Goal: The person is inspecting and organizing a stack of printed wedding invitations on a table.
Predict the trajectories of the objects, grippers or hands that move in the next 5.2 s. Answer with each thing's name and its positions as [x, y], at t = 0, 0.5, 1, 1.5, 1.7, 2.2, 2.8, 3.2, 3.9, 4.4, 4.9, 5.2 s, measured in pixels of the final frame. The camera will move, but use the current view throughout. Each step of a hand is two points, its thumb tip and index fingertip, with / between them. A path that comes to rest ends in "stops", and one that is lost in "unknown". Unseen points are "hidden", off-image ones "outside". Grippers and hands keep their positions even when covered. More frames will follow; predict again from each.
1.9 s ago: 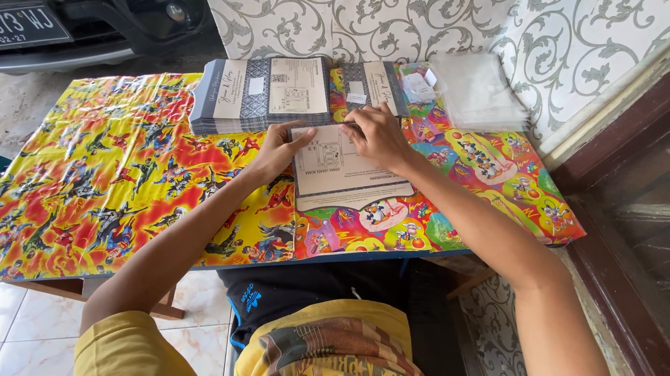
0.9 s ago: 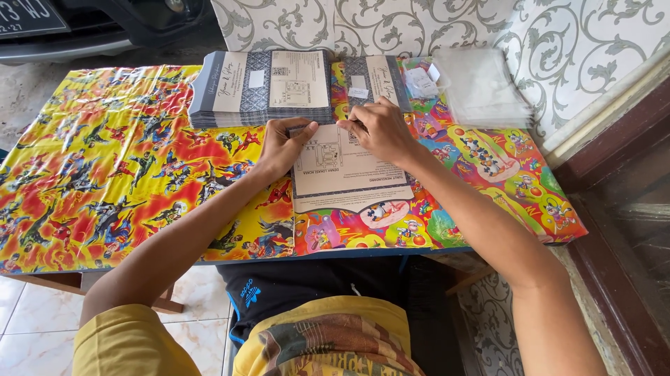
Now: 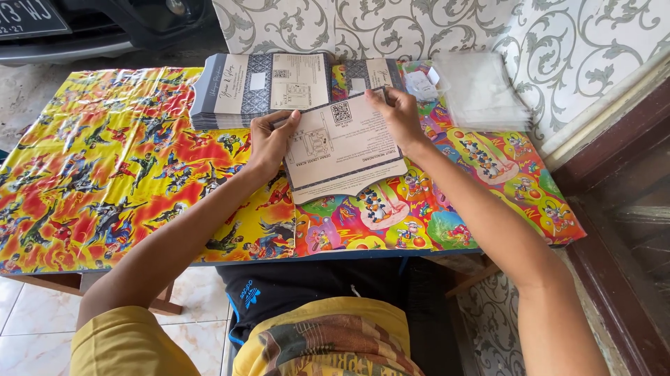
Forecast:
navy and cream wedding invitation: [342, 146] [342, 152] [339, 140] [342, 143] [343, 148] [354, 165] [353, 167] [353, 162] [358, 164] [349, 146] [346, 105] [340, 113]
left hand: [299, 111]/[305, 114] [306, 112]/[311, 118] [295, 105]/[299, 125] [296, 104]/[300, 127] [303, 106]/[305, 120] [317, 125]/[316, 135] [315, 126]/[318, 130] [310, 119]/[311, 131] [306, 116]/[308, 140] [282, 101]/[305, 122] [303, 121]/[317, 116] [314, 121]/[318, 123]
right hand: [368, 94]/[373, 106] [377, 93]/[375, 109] [385, 87]/[381, 108] [364, 101]/[377, 114] [363, 108]/[374, 115] [334, 126]/[336, 125] [337, 124]/[350, 127] [343, 118]/[359, 126] [348, 115]/[367, 128] [358, 105]/[371, 118] [383, 87]/[381, 105] [370, 99]/[368, 109]

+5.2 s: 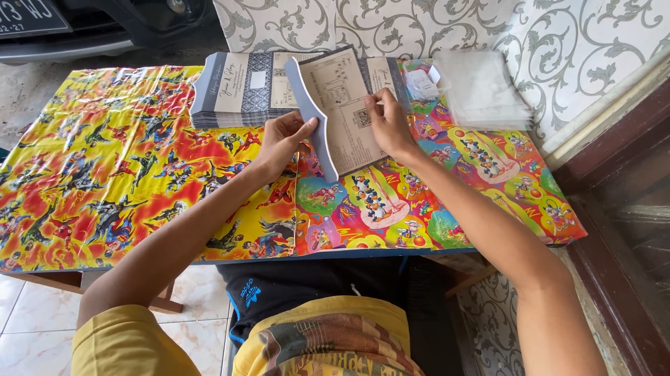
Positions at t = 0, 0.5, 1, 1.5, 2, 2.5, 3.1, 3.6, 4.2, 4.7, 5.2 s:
navy and cream wedding invitation: [340, 113] [333, 123] [337, 161] [341, 181] [349, 175] [358, 164] [354, 151] [355, 146] [354, 141] [354, 145] [364, 154]
left hand: [314, 120]/[318, 123] [301, 110]/[301, 133] [330, 138]/[325, 152] [333, 155]/[325, 160] [329, 153]/[318, 165] [326, 145]/[316, 163] [318, 135]/[310, 154] [314, 126]/[308, 147] [317, 119]/[312, 144] [311, 121]/[311, 145] [323, 131]/[320, 152]
right hand: [370, 98]/[368, 109] [363, 99]/[374, 92] [361, 101]/[361, 109] [335, 132]/[351, 140] [336, 135]/[353, 137] [347, 121]/[366, 121] [367, 95]/[375, 93] [379, 85]/[384, 100] [393, 75]/[396, 101] [382, 84]/[385, 89] [335, 126]/[348, 123]

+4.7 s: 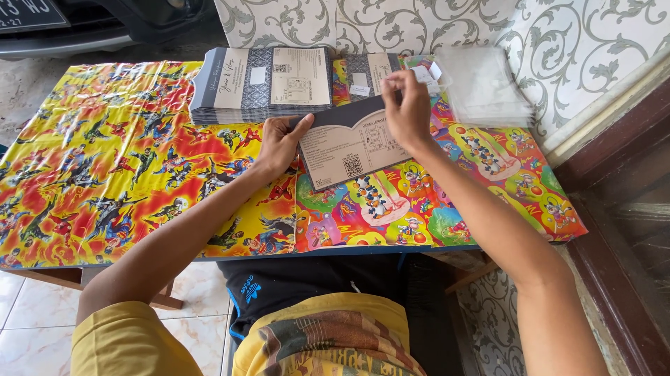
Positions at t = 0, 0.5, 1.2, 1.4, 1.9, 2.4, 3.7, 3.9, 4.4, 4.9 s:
navy and cream wedding invitation: [355, 141] [365, 150] [358, 150] [354, 133] [334, 128] [335, 117] [351, 92] [350, 94] [355, 91] [360, 86]
left hand: [312, 117]/[312, 141] [324, 127]/[321, 148] [316, 113]/[317, 138] [313, 113]/[313, 136] [291, 104]/[297, 120] [303, 109]/[301, 138] [326, 128]/[307, 151] [324, 129]/[306, 153] [326, 133]/[310, 154] [326, 133]/[312, 153]
right hand: [384, 80]/[387, 84] [336, 122]/[349, 119] [345, 118]/[361, 119] [354, 103]/[368, 113] [350, 109]/[361, 125] [353, 105]/[363, 124] [370, 86]/[377, 113] [368, 87]/[375, 113] [373, 83]/[378, 109] [377, 80]/[380, 108]

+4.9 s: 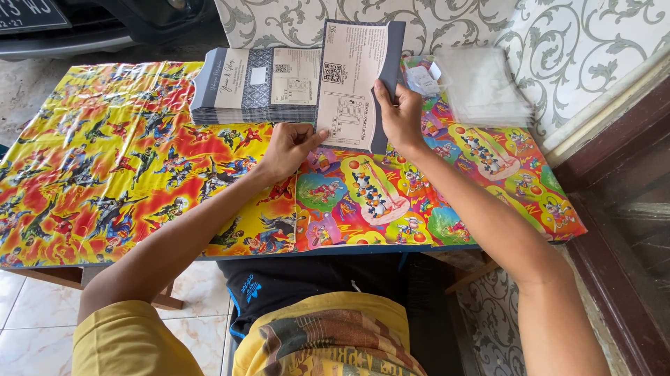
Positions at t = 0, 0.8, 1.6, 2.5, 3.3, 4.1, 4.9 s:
navy and cream wedding invitation: [359, 87] [350, 95] [334, 121] [329, 132] [329, 136] [328, 140] [334, 118]
left hand: [325, 133]/[312, 153] [321, 125]/[310, 146] [303, 110]/[301, 136] [287, 103]/[295, 128] [280, 97]/[292, 124] [272, 97]/[286, 127] [302, 108]/[302, 136]
right hand: [376, 81]/[379, 108] [366, 89]/[373, 114] [351, 109]/[360, 124] [347, 119]/[355, 129] [345, 123]/[356, 133] [341, 130]/[350, 140] [351, 106]/[362, 125]

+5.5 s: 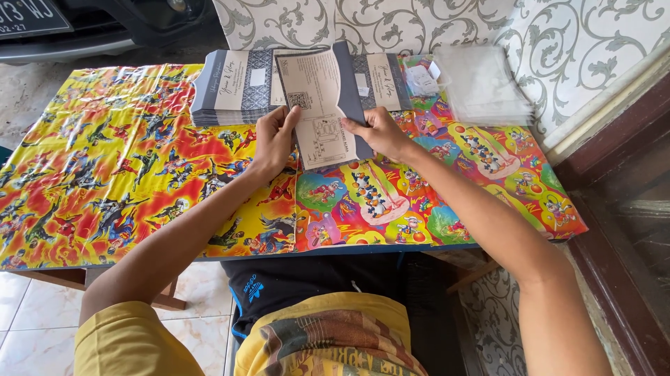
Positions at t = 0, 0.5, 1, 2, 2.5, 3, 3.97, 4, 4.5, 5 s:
navy and cream wedding invitation: [322, 107] [320, 118] [327, 125] [342, 117] [347, 117] [350, 104] [356, 155] [357, 158] [356, 163] [356, 163]
left hand: [298, 109]/[296, 134] [313, 112]/[309, 143] [316, 115]/[312, 143] [289, 113]/[276, 84] [315, 123]/[316, 134] [331, 144]/[325, 141] [273, 100]/[270, 104] [279, 103]/[268, 97] [327, 147]/[326, 143] [324, 147]/[326, 143]
right hand: [347, 119]/[359, 135] [350, 120]/[359, 138] [346, 117]/[354, 131] [359, 97]/[363, 88] [361, 94]/[356, 94] [382, 86]/[378, 87] [355, 118]/[359, 129] [353, 122]/[358, 134] [423, 85]/[430, 70] [430, 104]/[443, 83]

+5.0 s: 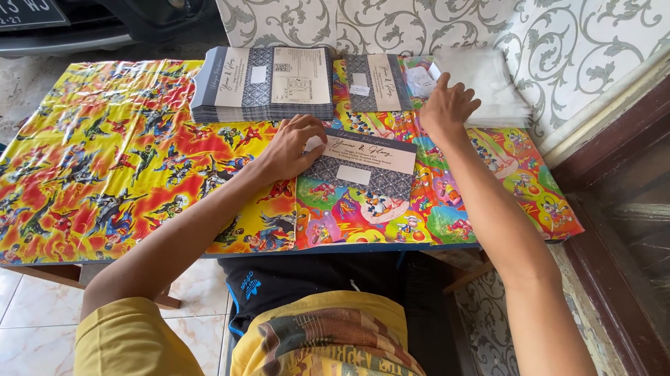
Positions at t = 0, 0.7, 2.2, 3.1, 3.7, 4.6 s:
clear plastic sleeve: [479, 85] [480, 86] [474, 76] [328, 95] [328, 92] [330, 84]
left hand: [325, 147]/[327, 143] [322, 145]/[324, 144] [322, 144]/[322, 143] [305, 110]/[284, 92] [295, 118]/[290, 114] [288, 99]/[272, 87]
right hand: [430, 107]/[443, 86] [440, 107]/[452, 84] [465, 90]/[487, 57] [346, 116]/[346, 118] [362, 99]/[359, 105] [379, 86]/[386, 89]

